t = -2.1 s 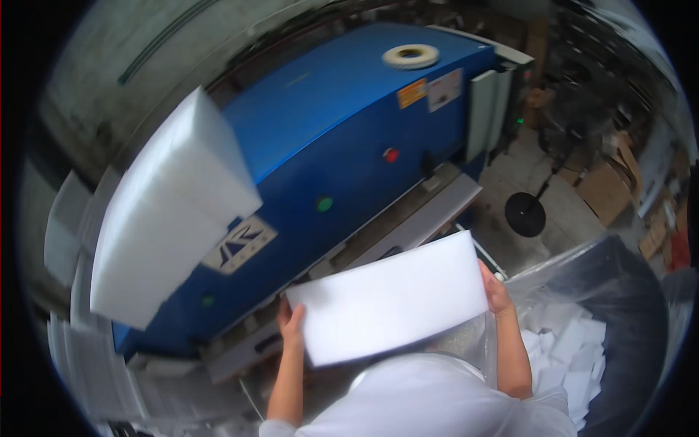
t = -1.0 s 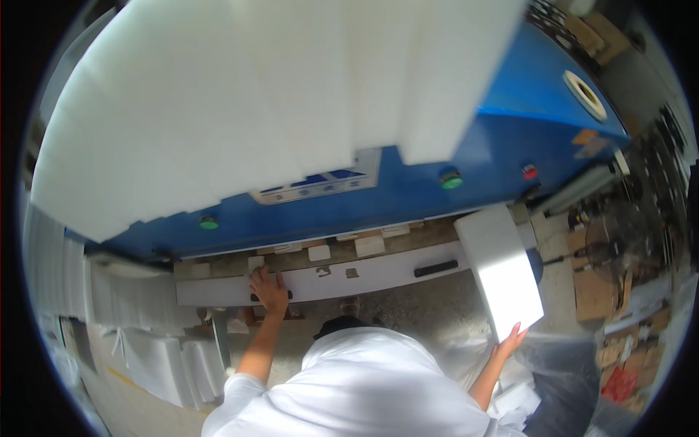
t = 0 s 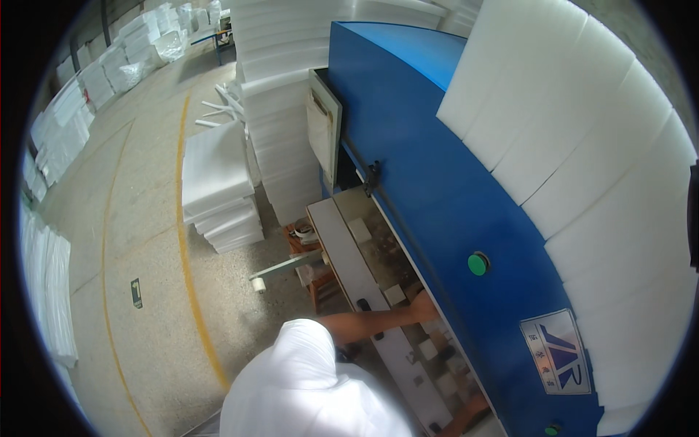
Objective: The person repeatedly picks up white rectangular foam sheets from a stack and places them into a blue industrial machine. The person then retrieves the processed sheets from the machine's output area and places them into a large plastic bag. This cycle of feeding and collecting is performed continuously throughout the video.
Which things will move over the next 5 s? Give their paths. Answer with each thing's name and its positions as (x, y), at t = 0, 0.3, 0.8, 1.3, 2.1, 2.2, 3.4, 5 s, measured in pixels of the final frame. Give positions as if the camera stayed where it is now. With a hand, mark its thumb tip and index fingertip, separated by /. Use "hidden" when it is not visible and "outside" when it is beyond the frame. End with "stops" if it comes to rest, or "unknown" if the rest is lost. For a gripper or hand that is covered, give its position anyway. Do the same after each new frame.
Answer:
white foam sheet: outside outside outside outside (443, 384) (448, 377) hidden hidden
white foam sheet: hidden (454, 346) outside hidden hidden hidden hidden hidden
left hand: (448, 302)/(453, 290) (429, 303)/(433, 290) outside (464, 426)/(487, 428) (403, 321)/(411, 311) (408, 313)/(415, 304) (485, 264)/(478, 210) (521, 417)/(542, 396)
right hand: (483, 376)/(492, 373) (483, 400)/(488, 395) outside outside (447, 429)/(464, 430) (451, 422)/(470, 422) (543, 421)/(569, 430) outside

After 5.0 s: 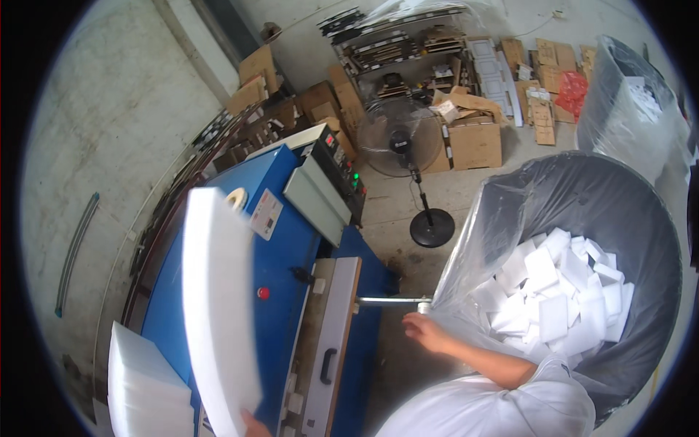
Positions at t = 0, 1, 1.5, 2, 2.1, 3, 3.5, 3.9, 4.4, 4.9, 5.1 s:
white foam sheet: hidden hidden hidden hidden hidden (309, 410) (564, 272) hidden hidden hidden hidden
white foam sheet: (222, 311) (374, 304) (373, 299) (325, 314) (319, 321) (319, 321) (319, 321) (310, 321) (339, 386) (298, 410) (296, 408)
left hand: (240, 407)/(223, 405) outside outside (291, 434)/outside (286, 433)/(274, 436) outside (370, 307)/(354, 295) (331, 342)/(315, 327) outside/(324, 432) outside outside
right hand: (407, 333)/(403, 323) (423, 289)/(425, 276) (413, 288)/(416, 278) (332, 350)/(320, 333) (322, 357)/(309, 344) (348, 345)/(341, 337) (476, 303)/(456, 301) (492, 322)/(477, 321) (385, 338)/(380, 322) (310, 376)/(296, 361) (301, 371)/(290, 361)

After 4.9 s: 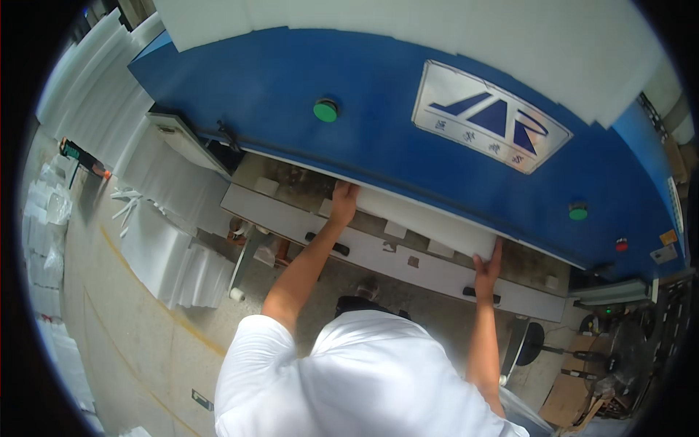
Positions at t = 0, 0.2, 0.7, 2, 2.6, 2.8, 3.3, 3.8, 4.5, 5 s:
white foam sheet: hidden hidden hidden (529, 26) (541, 39) (532, 29) (582, 157) (446, 324) (528, 333) (536, 283)
left hand: (355, 187)/(357, 185) (367, 177)/(366, 170) (369, 189)/(368, 181) (361, 126)/(338, 85) unknown
right hand: (476, 254)/(496, 238) (474, 232)/(487, 218) (479, 243)/(484, 232) (533, 246)/(564, 246) (491, 377)/(514, 371) (488, 392)/(512, 386) (488, 385)/(504, 375) (495, 368)/(518, 347) (527, 387)/(533, 387) (484, 287)/(513, 281)

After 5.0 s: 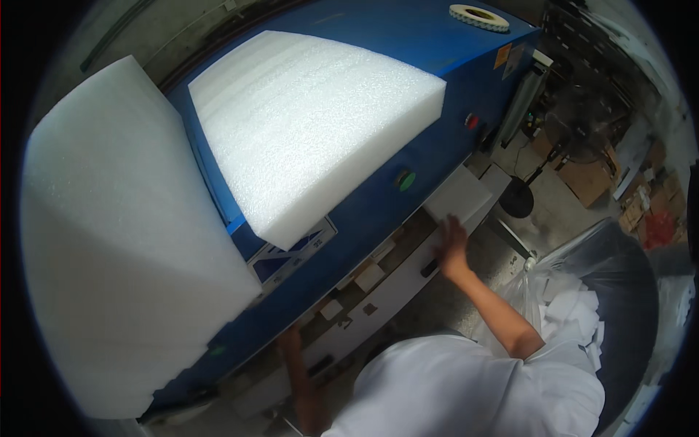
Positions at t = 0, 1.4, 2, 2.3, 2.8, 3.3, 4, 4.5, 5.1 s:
white foam sheet: (459, 197) (457, 193) (504, 259) (399, 301) hidden hidden hidden hidden hidden
white foam sheet: (311, 131) (311, 131) (311, 131) (311, 131) (311, 131) (311, 131) (311, 131) (311, 131) (451, 105)
left hand: (292, 317)/(277, 312) (473, 223)/(471, 194) (440, 326)/(429, 305) (345, 351)/(330, 341) (283, 300)/(275, 295) (304, 327)/(292, 322) (195, 339)/(162, 353) (371, 193)/(362, 122) (452, 251)/(420, 225)
right hand: (433, 250)/(444, 221) (575, 304)/(567, 288) (539, 275)/(536, 260) (473, 263)/(470, 250) (383, 223)/(378, 212) (411, 226)/(417, 205) (381, 200)/(400, 151) (479, 288)/(478, 275) (534, 295)/(532, 288)

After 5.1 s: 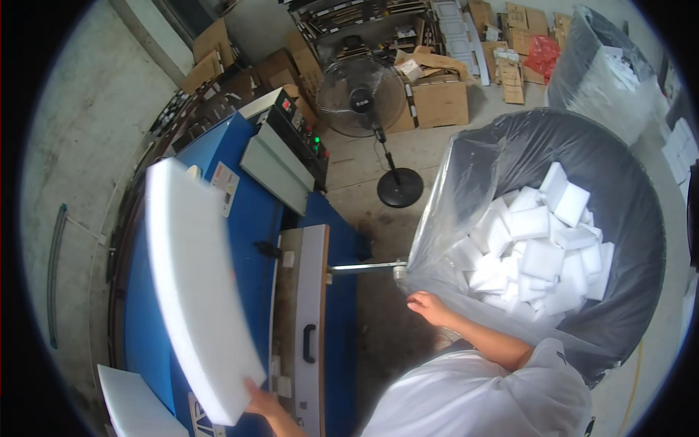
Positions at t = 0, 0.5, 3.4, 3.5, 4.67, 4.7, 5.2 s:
white foam sheet: (204, 290) (323, 352) (276, 310) (278, 300) (281, 401) (278, 399) hidden
left hand: (245, 378)/(225, 375) (285, 409)/(282, 400) (323, 291)/(305, 284) (296, 308)/(275, 306) (296, 432)/(287, 433) (289, 429)/(280, 431) (291, 417)/(283, 417)
right hand: (409, 305)/(408, 299) (371, 309)/(361, 279) (468, 271)/(451, 268) (485, 276)/(469, 274) (297, 344)/(286, 332) (289, 347)/(277, 335) (292, 338)/(283, 334)

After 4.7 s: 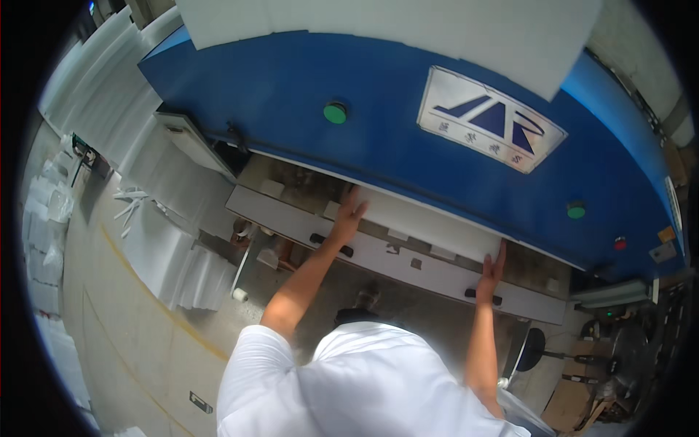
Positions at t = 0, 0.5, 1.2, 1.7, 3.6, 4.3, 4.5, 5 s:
white foam sheet: hidden hidden hidden (553, 18) (519, 344) (538, 317) (533, 284) (529, 286)
left hand: (367, 205)/(362, 187) (374, 202)/(372, 188) (364, 108)/(320, 63) (425, 172)/(437, 125) (351, 226)/(338, 210) (354, 223)/(335, 198) (361, 207)/(353, 187) (357, 194)/(355, 187)
right hand: (485, 256)/(500, 244) (476, 242)/(481, 233) (566, 195)/(604, 194) (496, 284)/(532, 275) (514, 398)/(522, 395) (532, 355)/(536, 355) (496, 304)/(525, 298) (466, 228)/(476, 219)

